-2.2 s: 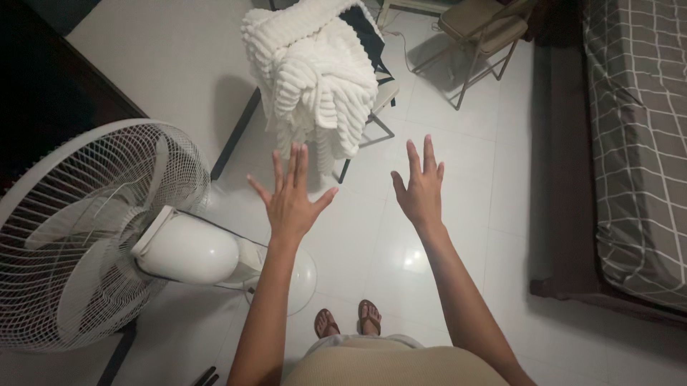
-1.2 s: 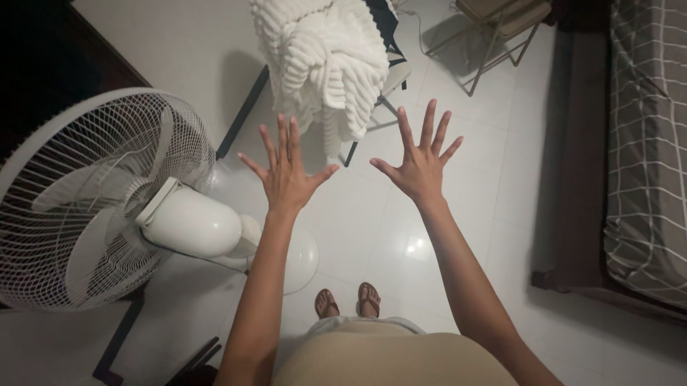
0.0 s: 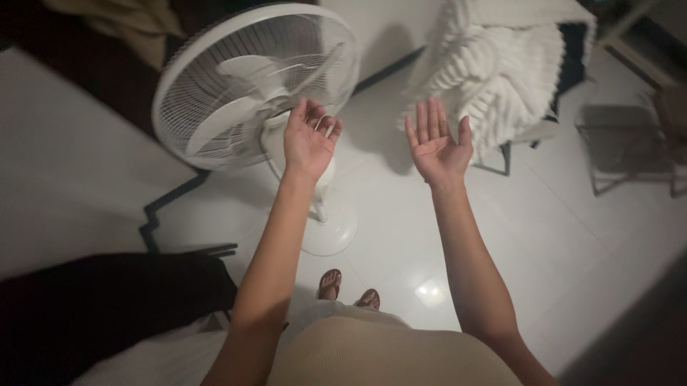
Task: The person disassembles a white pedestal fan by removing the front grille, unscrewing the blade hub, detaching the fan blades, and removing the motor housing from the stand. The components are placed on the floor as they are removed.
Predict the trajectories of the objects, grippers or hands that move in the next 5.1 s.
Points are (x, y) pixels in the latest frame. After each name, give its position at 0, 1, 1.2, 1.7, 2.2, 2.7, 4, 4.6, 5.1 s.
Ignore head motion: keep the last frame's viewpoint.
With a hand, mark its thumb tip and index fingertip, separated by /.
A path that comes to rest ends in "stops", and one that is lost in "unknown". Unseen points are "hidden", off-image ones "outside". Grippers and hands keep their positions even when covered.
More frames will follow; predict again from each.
white pedestal fan: (288, 134) (288, 134) (300, 90) (312, 112) (372, 99) (386, 67) (398, 57) (417, 25) outside
round white front grille: (251, 75) (251, 75) outside (306, 20) (375, 0) outside (356, 44) (368, 5) outside
white five-blade fan propeller: (268, 91) (268, 91) (287, 24) (308, 45) (376, 25) (367, 5) (374, 46) (386, 3) outside
left hand: (302, 101)/(311, 106) (198, 30)/(184, 19) (215, 24)/outside (296, 141)/(275, 122) (352, 117)/(349, 110) (380, 82)/(368, 84) (387, 129)/(392, 132) (333, 55)/(332, 55) outside
right hand: (467, 116)/(440, 100) (332, 92)/(352, 82) (296, 106)/(331, 80) (333, 92)/(327, 93) (396, 55)/(389, 62) (408, 9)/(400, 19) (409, 16)/(405, 10) outside outside

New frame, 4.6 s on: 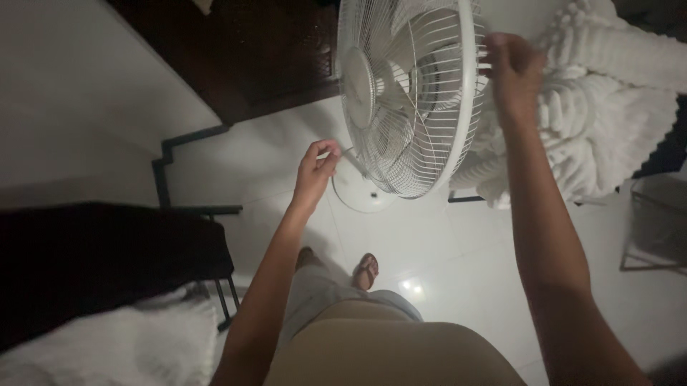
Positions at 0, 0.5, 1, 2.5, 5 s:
white pedestal fan: (440, 102) (394, 132) (378, 144) (419, 137) (409, 136)
round white front grille: (374, 91) (359, 151) (350, 166) (416, 172) (396, 172)
white five-blade fan propeller: (397, 84) (375, 140) (363, 153) (419, 158) (400, 162)
left hand: (336, 154)/(335, 147) (334, 86)/(327, 53) (386, 53)/(364, 40) (363, 48)/(381, 38) (335, 180)/(338, 185)
right hand: (497, 40)/(490, 43) (449, 112)/(461, 100) (449, 120)/(455, 106) (593, 118)/(585, 115) (440, 82)/(455, 74)

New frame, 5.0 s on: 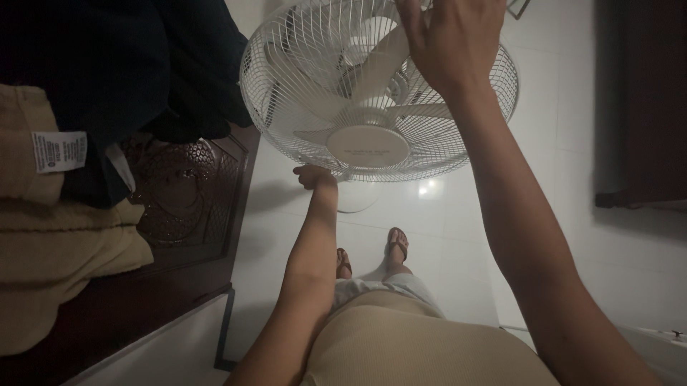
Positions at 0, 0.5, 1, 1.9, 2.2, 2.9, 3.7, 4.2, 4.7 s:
round white front grille: (370, 123) (370, 111) (372, 110) (384, 116) (382, 115) (385, 122) (384, 221) (499, 287) (589, 290)
left hand: (303, 159)/(307, 164) (299, 147)/(306, 148) (319, 150)/(330, 140) (328, 175)/(326, 177) (318, 173)/(333, 163) (314, 162)/(333, 150) (279, 193)/(295, 194) (327, 189)/(336, 176) (417, 201)/(424, 177)

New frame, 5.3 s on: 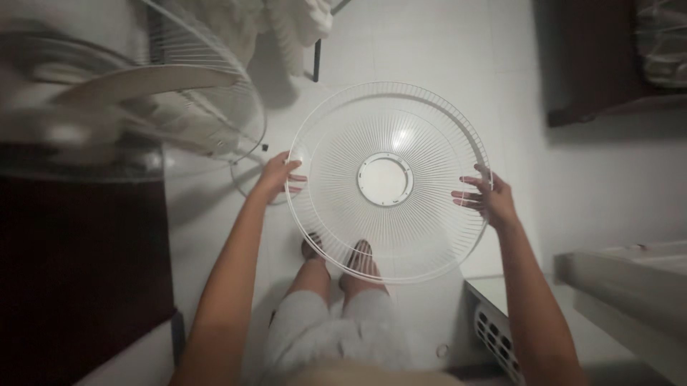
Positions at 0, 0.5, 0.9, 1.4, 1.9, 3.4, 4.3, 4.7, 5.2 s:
white pedestal fan: (118, 123) (118, 123) (118, 123) (118, 123) (118, 123) (101, 92) (149, 64) stops
round white front grille: (386, 180) (375, 164) (374, 167) (362, 175) stops
white five-blade fan propeller: (70, 118) (70, 118) (70, 118) (70, 118) (70, 118) (70, 118) (166, 118) (168, 117) (201, 110)
white blade hub cap: (64, 133) hidden hidden hidden hidden (142, 152) (169, 129) (160, 130) (180, 129)
left hand: (299, 161)/(292, 151) (312, 160)/(314, 156) (324, 164)/(323, 162) (315, 177)/(304, 177) (248, 216)/(251, 213) outside (70, 135)/(59, 112) (53, 125)/(78, 127) (125, 154)/(139, 142)
right hand: (477, 178)/(477, 166) (431, 176)/(435, 170) (427, 180)/(431, 175) (418, 189)/(439, 186) (362, 170)/(360, 167) (139, 159)/(178, 169) (169, 138)/(202, 140) (162, 133)/(192, 136) (208, 121)/(189, 145)

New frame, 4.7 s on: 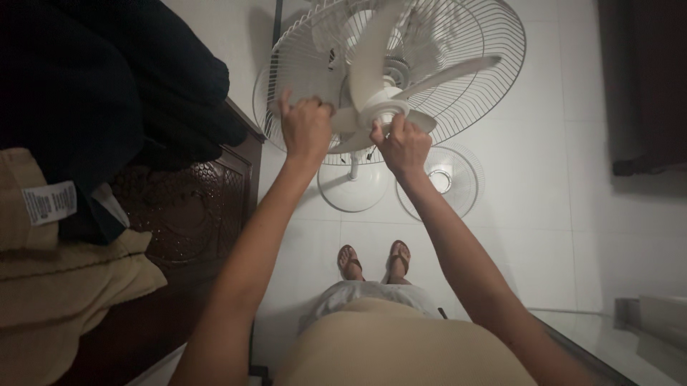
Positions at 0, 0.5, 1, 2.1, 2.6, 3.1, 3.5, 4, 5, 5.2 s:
white blade hub cap: (388, 118) (391, 120) (388, 112) (388, 115) (388, 117) (385, 117) (387, 117) (386, 118) (390, 121) (402, 134)
left hand: (324, 109)/(333, 112) (335, 136)/(344, 129) (333, 128)/(340, 125) (335, 128)/(340, 126) (335, 128)/(340, 127) (333, 128)/(340, 129) (334, 128)/(340, 128) (334, 128)/(339, 128) (330, 128)/(338, 126) (326, 127)/(337, 126)
right hand: (376, 122)/(395, 125) (402, 117)/(381, 133) (389, 112)/(385, 129) (390, 113)/(376, 134) (396, 114)/(374, 133) (395, 112)/(372, 132) (388, 114)/(377, 131) (396, 116)/(378, 133) (393, 119)/(374, 139) (414, 130)/(389, 148)

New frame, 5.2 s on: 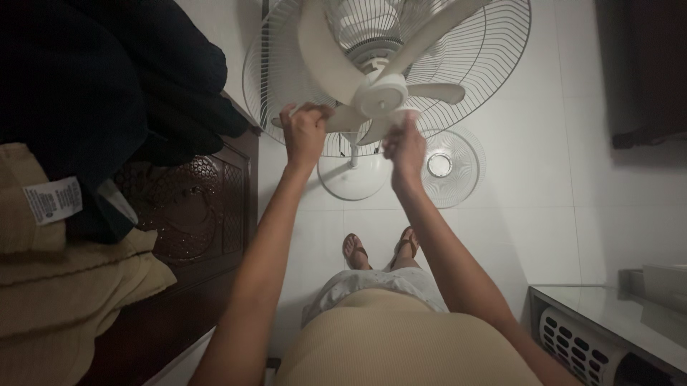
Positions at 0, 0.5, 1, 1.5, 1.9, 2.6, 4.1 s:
white five-blade fan propeller: (380, 94) (384, 97) (382, 95) (382, 90) (379, 93) (388, 156) (453, 182)
white blade hub cap: (403, 117) (408, 99) (435, 120) (415, 108) (420, 128) (430, 164) hidden
left hand: (321, 115)/(332, 113) (326, 117)/(335, 113) (368, 121)/(343, 84) (379, 110)/(338, 72) (381, 106)/(344, 85) (400, 168)/(367, 145) (427, 184)/(425, 181)
right hand: (415, 113)/(389, 133) (406, 103)/(409, 100) (439, 119)/(437, 108) (390, 110)/(419, 67) (383, 110)/(402, 74) (414, 168)/(425, 147) (455, 186)/(457, 187)

